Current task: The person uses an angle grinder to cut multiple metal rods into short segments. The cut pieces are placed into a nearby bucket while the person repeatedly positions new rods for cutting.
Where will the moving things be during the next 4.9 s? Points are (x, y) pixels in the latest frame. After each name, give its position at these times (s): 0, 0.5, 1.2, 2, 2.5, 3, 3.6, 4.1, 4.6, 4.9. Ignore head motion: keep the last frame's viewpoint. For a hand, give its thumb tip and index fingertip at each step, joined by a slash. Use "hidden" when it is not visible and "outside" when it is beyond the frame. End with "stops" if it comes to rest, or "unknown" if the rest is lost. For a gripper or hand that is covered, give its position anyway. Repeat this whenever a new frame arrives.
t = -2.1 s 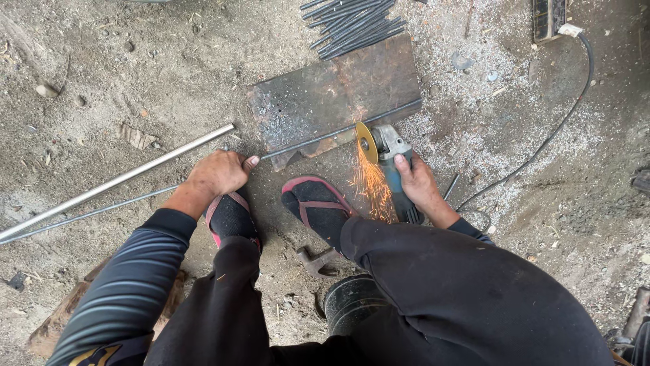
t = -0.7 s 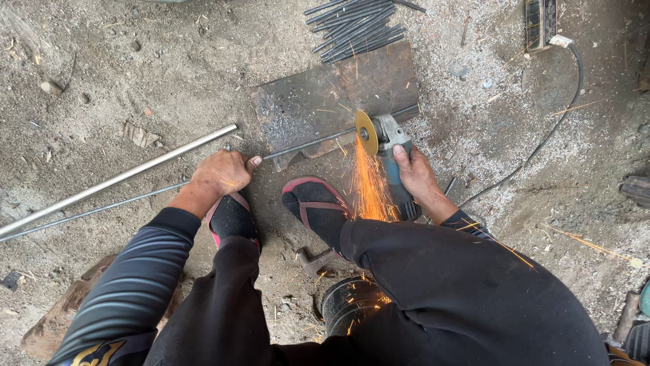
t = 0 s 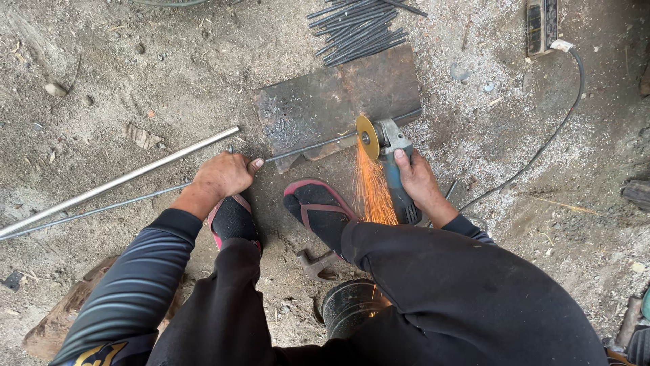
angle grinder: (392, 161) (392, 162) (403, 133) (439, 168) (445, 164) (412, 168) (390, 171) (392, 163) (393, 157) (388, 149)
long thin dark metal rod: (212, 176) (212, 177) (196, 183) (219, 179) (222, 179) (211, 179) (212, 181) (211, 179) (213, 172) (261, 145)
left hand: (261, 159)/(247, 173) (262, 159)/(247, 173) (248, 161)/(240, 158) (255, 165)/(245, 172) (258, 164)/(245, 174) (257, 161)/(244, 172) (262, 160)/(248, 171) (266, 158)/(249, 171) (266, 151)/(247, 156) (255, 144)/(237, 146)
right hand: (398, 150)/(399, 156) (397, 151)/(396, 152) (415, 120)/(400, 122) (477, 161)/(426, 158) (484, 162)/(431, 163) (429, 155)/(406, 157) (395, 163)/(391, 161) (400, 158)/(396, 161) (401, 144)/(397, 144) (398, 142)/(400, 137)

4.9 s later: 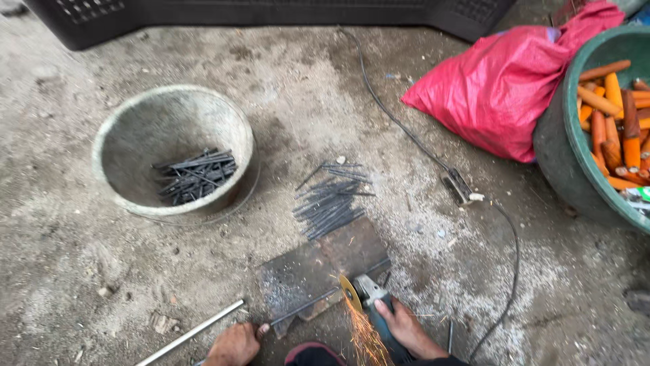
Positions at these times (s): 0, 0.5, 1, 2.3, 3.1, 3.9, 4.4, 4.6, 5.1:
angle grinder: (374, 310) (372, 297) (373, 295) (380, 309) (379, 311) (391, 256) (408, 292) (409, 292) (416, 291)
long thin dark metal rod: (266, 327) (262, 325) (252, 328) (217, 357) (221, 353) outside (215, 333) (217, 351) (220, 351)
left hand: (261, 327)/(245, 333) (264, 323)/(251, 341) (268, 320)/(249, 337) (265, 332)/(255, 339) (271, 324)/(257, 338) outside (243, 310)/(230, 329) (253, 322)/(239, 341) (248, 338)/(234, 350)
right hand: (378, 302)/(382, 298) (378, 295)/(378, 296) (378, 292)/(381, 294) (378, 298)/(384, 299) (378, 300)/(384, 304) (411, 244)/(388, 243) (430, 278)/(402, 278) (432, 280)/(403, 280) (443, 280)/(413, 278)

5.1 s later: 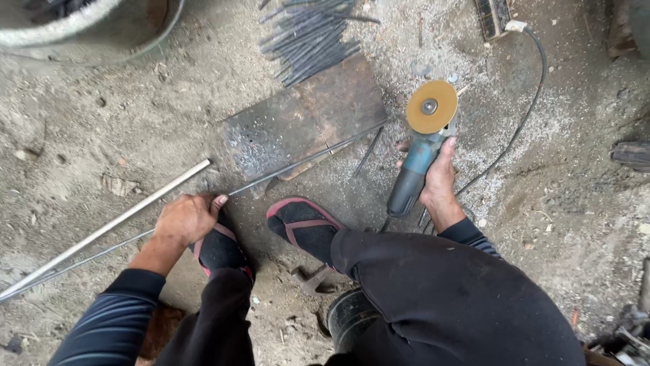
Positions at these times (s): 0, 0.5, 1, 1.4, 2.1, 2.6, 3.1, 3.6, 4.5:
angle grinder: (421, 147) (417, 147) (417, 150) (416, 151) (380, 171) (373, 177) (371, 165) (371, 162) (362, 146)
long thin dark metal rod: (195, 208) (198, 218) (200, 217) (200, 215) (199, 212) (199, 214) (199, 212) (199, 211) (175, 207)
left hand: (224, 196)/(211, 204) (226, 204)/(213, 212) (224, 204)/(208, 207) (224, 201)/(212, 206) (225, 196)/(215, 204) (227, 195)/(217, 205) (232, 193)/(219, 205) (233, 192)/(220, 205) (222, 178)/(212, 185)
right hand: (459, 137)/(420, 130) (452, 138)/(411, 137) (451, 140)/(411, 142) (450, 141)/(412, 144) (390, 166)/(385, 158) (376, 171)/(376, 166) (377, 158)/(377, 162) (376, 152)/(377, 155) (371, 142)/(374, 142)

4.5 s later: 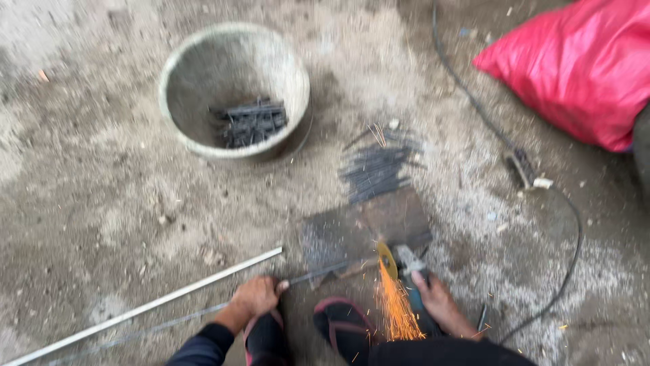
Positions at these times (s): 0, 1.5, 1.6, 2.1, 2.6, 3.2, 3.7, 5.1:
angle grinder: (406, 274) (411, 258) (413, 258) (432, 262) (437, 264) (439, 271) (452, 268) (462, 273)
long thin dark metal rod: (244, 300) (285, 272) (295, 275) (242, 295) (240, 288) (229, 292) (257, 277) (260, 288)
left hand: (287, 282)/(276, 288) (293, 270)/(275, 280) (297, 275)/(282, 285) (291, 273)/(278, 280) (288, 264)/(278, 261) (257, 292)/(245, 298) (280, 266)/(270, 269) (293, 276)/(281, 282)
right hand: (415, 271)/(417, 273) (417, 259)/(418, 261) (419, 259)/(422, 263) (446, 245)/(430, 255) (464, 249)/(433, 257) (472, 269)/(432, 275) (486, 266)/(443, 263) (498, 272)/(451, 274)

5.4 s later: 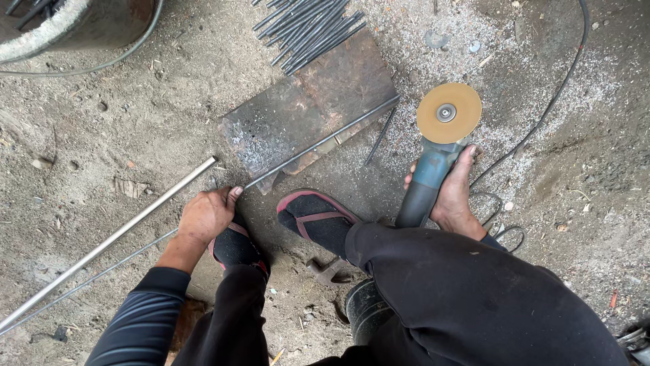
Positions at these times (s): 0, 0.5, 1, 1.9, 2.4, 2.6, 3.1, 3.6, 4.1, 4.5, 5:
angle grinder: (437, 155) (425, 155) (390, 164) (386, 164) (382, 157) (391, 154) (380, 127) (395, 149) (392, 146) (391, 148) (397, 142)
long thin dark metal rod: (205, 212) (207, 208) (211, 204) (202, 213) (197, 213) (195, 215) (210, 194) (203, 208) (200, 208) stops
left hand: (238, 190)/(229, 193) (238, 187)/(231, 191) (243, 184)/(234, 192) (244, 183)/(238, 192) (245, 182)/(236, 194) (252, 180)/(244, 192) (238, 172)/(231, 186) (257, 177)/(245, 187) (249, 179)/(240, 185) (249, 179)/(240, 186) (254, 181)/(242, 194)
right hand: (481, 150)/(424, 154) (466, 147)/(418, 152) (403, 155)/(388, 162) (391, 156)/(389, 157) (388, 152)/(393, 151) (398, 147)/(400, 150) (376, 117)/(383, 110) (403, 143)/(399, 146) (399, 139)/(402, 138) (398, 141)/(395, 144) (412, 134)/(397, 144)

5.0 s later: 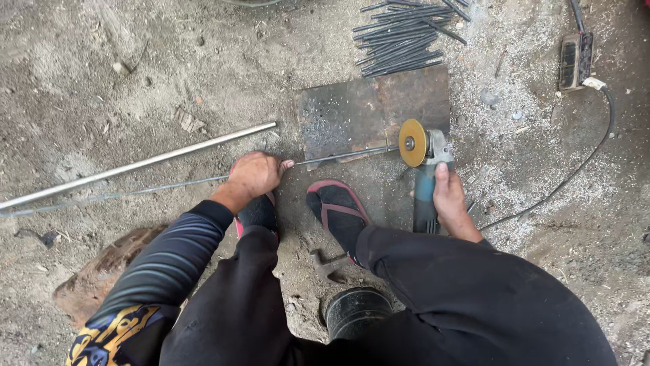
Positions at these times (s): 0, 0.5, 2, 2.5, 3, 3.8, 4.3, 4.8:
angle grinder: (426, 168) (417, 175) (419, 176) (430, 172) (451, 174) (454, 175) stops
long thin dark metal rod: (229, 177) (232, 175) (233, 173) (206, 181) (221, 177) (227, 154) (241, 170) (246, 171)
left hand: (289, 163)/(269, 172) (293, 160)/(275, 171) (292, 160)/(277, 169) (244, 168)/(231, 162) (276, 175)/(262, 177) (279, 136)/(265, 141) (284, 160)/(268, 169) (288, 159)/(274, 167)
right hand: (442, 165)/(423, 170) (429, 168)/(420, 175) (424, 169)/(424, 173) (453, 162)/(427, 167) (485, 170)/(449, 169) (489, 171)/(451, 167) stops

